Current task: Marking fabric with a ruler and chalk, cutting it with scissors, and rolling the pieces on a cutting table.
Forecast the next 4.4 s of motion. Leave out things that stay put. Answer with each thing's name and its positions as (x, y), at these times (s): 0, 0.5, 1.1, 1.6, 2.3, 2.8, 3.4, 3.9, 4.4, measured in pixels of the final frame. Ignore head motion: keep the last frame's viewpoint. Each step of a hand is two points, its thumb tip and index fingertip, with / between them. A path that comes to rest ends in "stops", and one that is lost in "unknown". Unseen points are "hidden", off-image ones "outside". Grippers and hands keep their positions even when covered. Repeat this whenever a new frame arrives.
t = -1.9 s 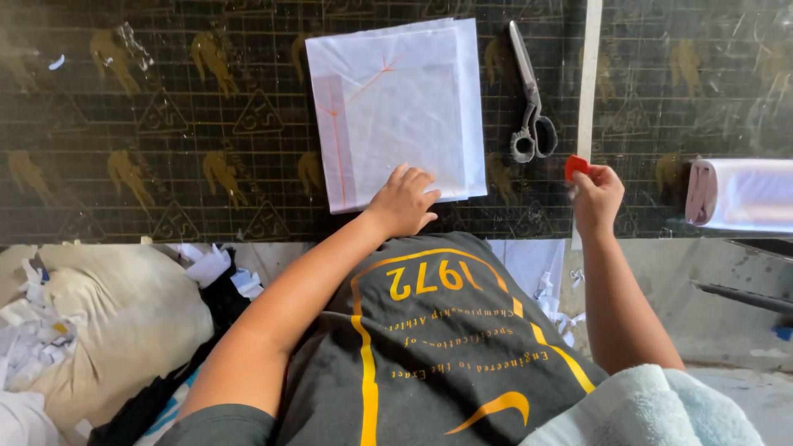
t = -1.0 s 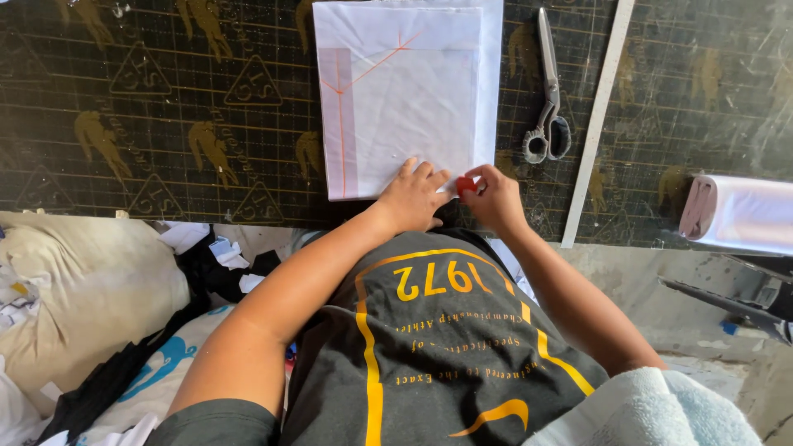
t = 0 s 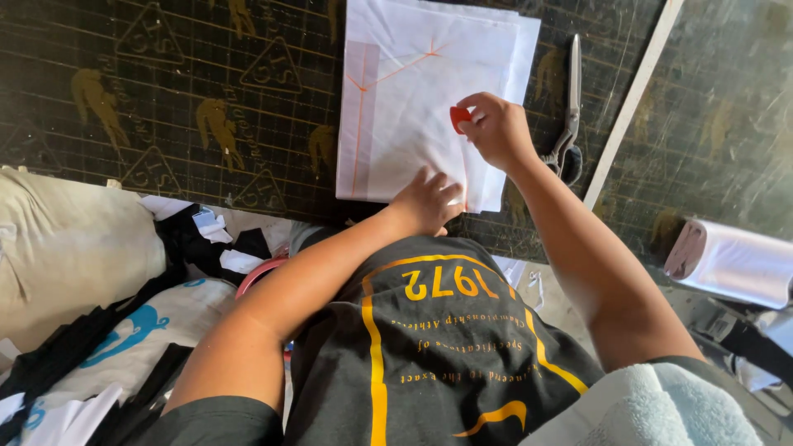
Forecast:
red tailor's chalk: (460, 118) (464, 146) (448, 106) (433, 71) (622, 57) (626, 85) stops
large metal scissors: (572, 118) (572, 118) (572, 118) (572, 118) (572, 118) (568, 119) (491, 293) (483, 279) (469, 264)
left hand: (443, 232)/(460, 205) (449, 223)/(456, 188) (445, 194)/(448, 160) (444, 195)/(445, 155) (445, 195)/(450, 155) (447, 193)/(450, 162) (431, 218)/(434, 200) (442, 208)/(442, 209) (441, 208)/(439, 207)
right hand: (466, 131)/(462, 111) (469, 153)/(464, 135) (458, 115)/(448, 91) (442, 80)/(437, 61) (628, 61)/(642, 60) (557, 175)/(569, 153) (487, 323)/(491, 328) (479, 314)/(479, 318) (458, 300)/(462, 297)

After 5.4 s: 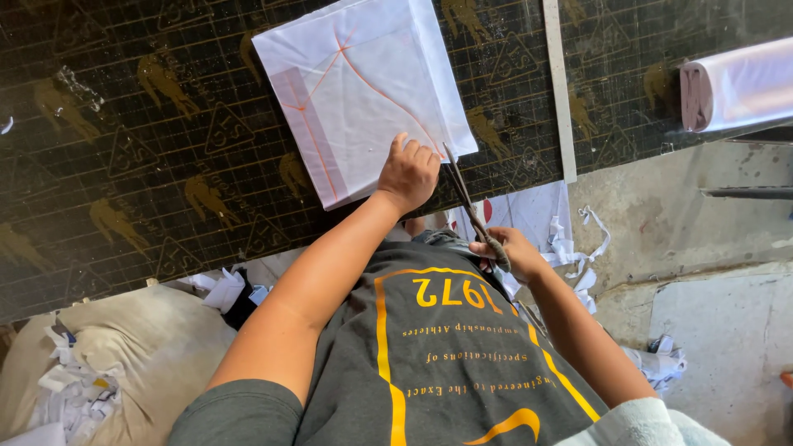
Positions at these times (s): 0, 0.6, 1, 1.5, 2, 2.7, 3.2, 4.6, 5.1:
large metal scissors: (472, 211) (459, 187) (457, 177) (453, 172) (450, 157) (439, 139) (433, 132) (402, 100) (393, 91)
folded white fabric with chalk lines: (364, 105) (363, 100) (361, 98) (360, 101) (359, 100) (358, 97) (360, 98) (351, 99) (349, 93)
right hand: (468, 246)/(480, 251) (451, 228)/(465, 228) (446, 220)/(463, 218) (452, 218)/(466, 216) (458, 209)/(467, 202) (452, 188)/(466, 183) (449, 181)/(463, 174) (439, 145)/(442, 140) (418, 138)/(426, 136)

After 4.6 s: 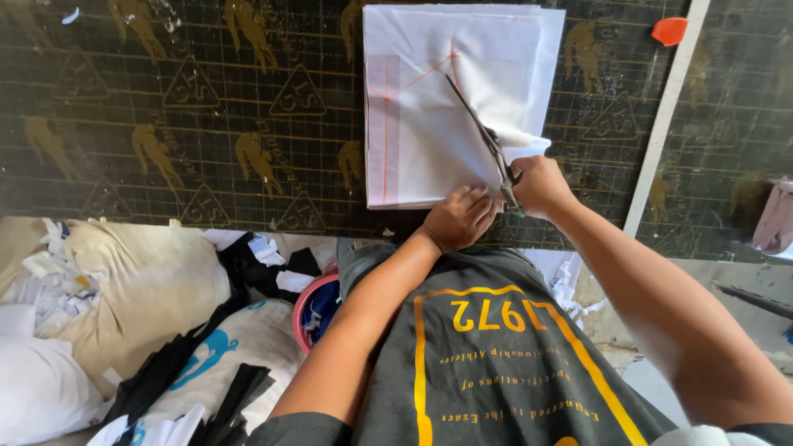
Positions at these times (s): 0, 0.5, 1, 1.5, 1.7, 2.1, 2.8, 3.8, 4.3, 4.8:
large metal scissors: (488, 140) (481, 129) (469, 115) (459, 105) (457, 89) (458, 81) (452, 58) (563, 87) (518, 162) (485, 206)
folded white fabric with chalk lines: (434, 118) (434, 112) (426, 116) (419, 114) (421, 115) (420, 114) (418, 114) (411, 116) (337, 118) (332, 116)
left hand: (496, 216)/(493, 206) (498, 215)/(495, 204) (492, 224)/(495, 203) (492, 221)/(490, 205) (492, 220)/(487, 207) (492, 221)/(492, 202) (491, 221)/(494, 200) (474, 225)/(476, 210) (352, 149)/(340, 131) (376, 107)/(355, 64)
right hand: (503, 190)/(506, 184) (484, 176)/(491, 174) (484, 166)/(482, 164) (468, 156)/(466, 159) (458, 148)/(462, 150) (450, 135)/(460, 140) (450, 113)/(457, 118) (534, 124)/(560, 134) (508, 214)/(523, 213) (486, 245)/(498, 247)

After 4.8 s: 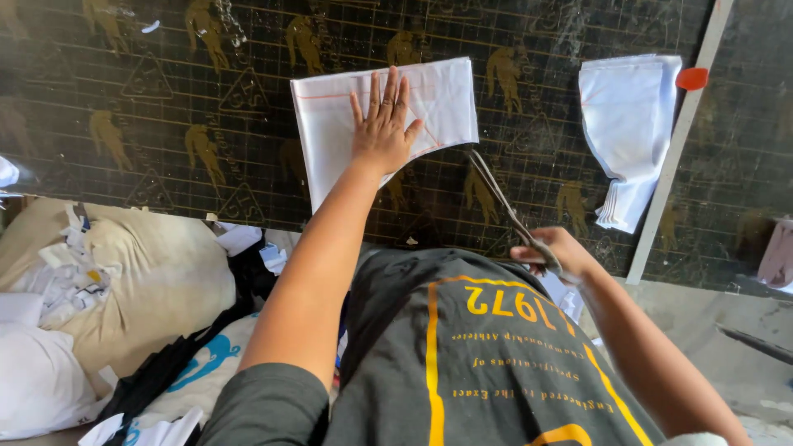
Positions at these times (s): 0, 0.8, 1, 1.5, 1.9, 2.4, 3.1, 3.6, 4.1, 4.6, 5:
large metal scissors: (513, 217) (477, 187) (464, 172) (452, 160) (451, 156) (445, 147) (437, 129) (430, 122) (420, 107) (424, 107) (420, 102)
folded white fabric with chalk lines: (378, 124) (366, 132) (361, 132) (358, 127) (359, 125) (360, 125) (358, 123) (361, 122) (365, 122) stops
left hand: (420, 119)/(404, 79) (431, 145)/(427, 150) (428, 147)/(425, 158) (425, 142)/(423, 151) (426, 142)/(424, 150) (425, 139)/(424, 146) (426, 140)/(426, 141) (401, 126)/(389, 112) (397, 128)/(362, 82) stops
right hand: (512, 253)/(523, 257) (485, 222)/(497, 225) (463, 210)/(475, 212) (450, 200)/(464, 200) (451, 204)/(468, 201) (451, 198)/(465, 193) (438, 178)/(454, 173) (434, 174)/(455, 170) (428, 153)/(453, 151) (435, 154)/(456, 150) (430, 144)/(455, 144)

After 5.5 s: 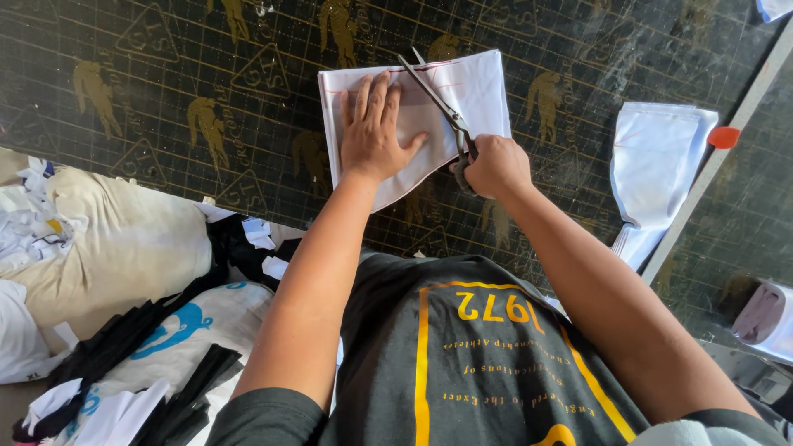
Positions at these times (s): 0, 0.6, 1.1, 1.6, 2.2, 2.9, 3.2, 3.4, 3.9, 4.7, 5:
large metal scissors: (454, 118) (453, 119) (449, 118) (444, 128) (423, 141) (416, 137) (414, 127) (421, 122) (411, 126) (536, 172) (543, 154)
folded white fabric with chalk lines: (392, 131) (391, 132) (384, 137) (382, 160) (398, 190) (394, 192) (394, 193) (398, 190) (395, 186) (341, 150) (341, 150)
left hand: (424, 134)/(396, 86) (426, 134)/(391, 76) (421, 146)/(389, 85) (421, 159)/(386, 103) (402, 162)/(382, 134) (398, 164)/(383, 142) (393, 163)/(380, 142) (399, 167)/(380, 140) (395, 172)/(374, 150) (366, 142)/(329, 92) (377, 148)/(343, 94)
right hand: (459, 163)/(483, 168) (477, 164)/(480, 168) (470, 165)/(474, 162) (461, 179)/(466, 177) (403, 191)/(424, 197) (399, 189)/(412, 195) (395, 178)/(413, 184) (403, 180)/(417, 183) (402, 172)/(414, 180) (514, 217)/(520, 209) (523, 206)/(536, 193)

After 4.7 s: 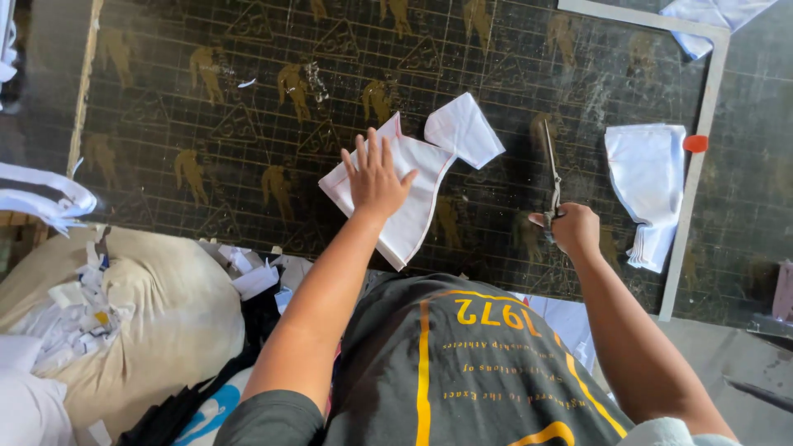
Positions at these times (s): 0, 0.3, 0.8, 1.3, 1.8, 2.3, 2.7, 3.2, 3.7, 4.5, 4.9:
large curved white fabric offcut: (647, 181) (647, 181) (647, 181) (647, 181) (603, 173) (557, 272) (464, 375) (376, 441) outside hidden hidden
small white fabric offcut: (465, 130) (465, 130) (442, 114) (668, 168) (640, 203) (573, 309) (480, 412) outside outside hidden hidden
left hand: (415, 174)/(383, 140) (423, 178)/(394, 140) (422, 173)/(392, 138) (433, 177)/(406, 137) (440, 178)/(409, 136) (504, 190)/(499, 140) (497, 195)/(494, 148) (498, 200)/(491, 152) (494, 199)/(488, 153) (484, 199)/(492, 155) (491, 212)/(487, 169)
right hand: (546, 220)/(550, 214) (551, 212)/(559, 201) (445, 139)/(461, 123) (643, 184)/(676, 181) (610, 221)/(625, 206) (541, 322)/(555, 308) (459, 405)/(462, 408) outside outside (520, 408)/(524, 404) (658, 318)/(658, 321)

